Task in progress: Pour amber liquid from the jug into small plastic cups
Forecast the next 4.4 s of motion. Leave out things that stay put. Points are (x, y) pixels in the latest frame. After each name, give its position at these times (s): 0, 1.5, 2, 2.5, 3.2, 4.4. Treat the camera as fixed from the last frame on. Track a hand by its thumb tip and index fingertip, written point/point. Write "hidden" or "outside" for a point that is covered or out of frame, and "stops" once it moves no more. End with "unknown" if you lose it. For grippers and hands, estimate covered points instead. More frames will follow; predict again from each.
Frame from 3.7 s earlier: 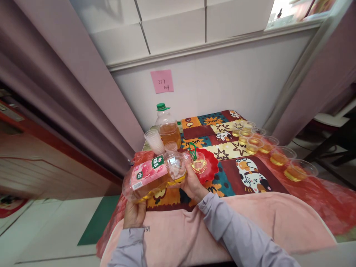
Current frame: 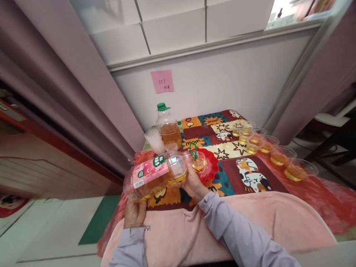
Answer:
small clear plastic cup: (199, 162) (199, 162) (199, 162) (196, 162) (198, 160) (264, 154)
right hand: (185, 159)/(174, 160) (182, 156)/(181, 151) (164, 164)/(169, 157) (189, 159)/(193, 147) (196, 159)/(201, 151) (258, 155)/(269, 151)

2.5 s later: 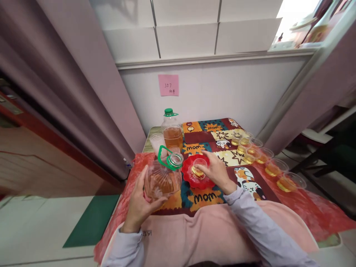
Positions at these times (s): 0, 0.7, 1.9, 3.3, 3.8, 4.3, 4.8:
small clear plastic cup: (199, 168) (200, 167) (260, 165) (261, 168) stops
small clear plastic cup: hidden hidden hidden hidden hidden (188, 145) (202, 167)
right hand: (194, 167)/(198, 155) (200, 167)/(204, 158) (255, 165)/(265, 162) (174, 156)/(172, 157) (174, 156)/(173, 157) (191, 149)/(189, 150) (204, 171)/(201, 165)

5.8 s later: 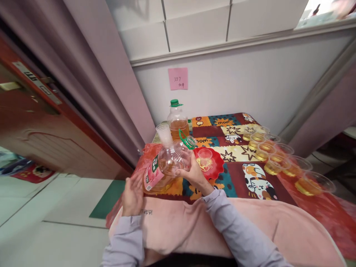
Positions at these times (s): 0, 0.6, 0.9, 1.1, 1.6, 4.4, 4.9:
left hand: (131, 174)/(139, 171) (147, 173)/(150, 167) (144, 174)/(143, 165) stops
right hand: (174, 172)/(182, 148) (178, 170)/(187, 147) (179, 167)/(187, 149) (179, 166)/(186, 149) (179, 166)/(187, 151) (185, 162)/(187, 152) (186, 162)/(187, 153)

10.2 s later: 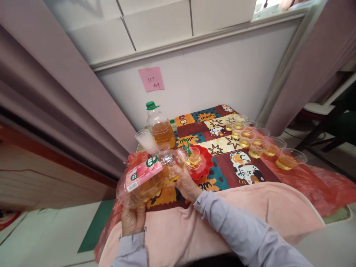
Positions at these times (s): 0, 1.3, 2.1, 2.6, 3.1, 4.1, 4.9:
clear jug with pink label and green handle: (150, 177) (149, 177) (143, 178) (142, 177) (143, 176) (140, 180) (139, 182)
small clear plastic cup: (194, 156) (194, 156) (190, 157) (249, 152) (268, 158) stops
pink fleece towel: (207, 223) (207, 223) (207, 223) (207, 223) (207, 223) (201, 224) (194, 230)
left hand: (128, 191)/(130, 182) (152, 194)/(131, 162) (149, 190)/(127, 164) (150, 188)/(125, 164) (152, 188)/(125, 164) (150, 190)/(121, 165) (148, 195)/(119, 170)
right hand: (172, 166)/(174, 156) (139, 197)/(157, 160) (188, 158)/(192, 150) (244, 153)/(248, 132) (267, 159)/(268, 143) (302, 195)/(303, 200) (238, 180)/(239, 176)

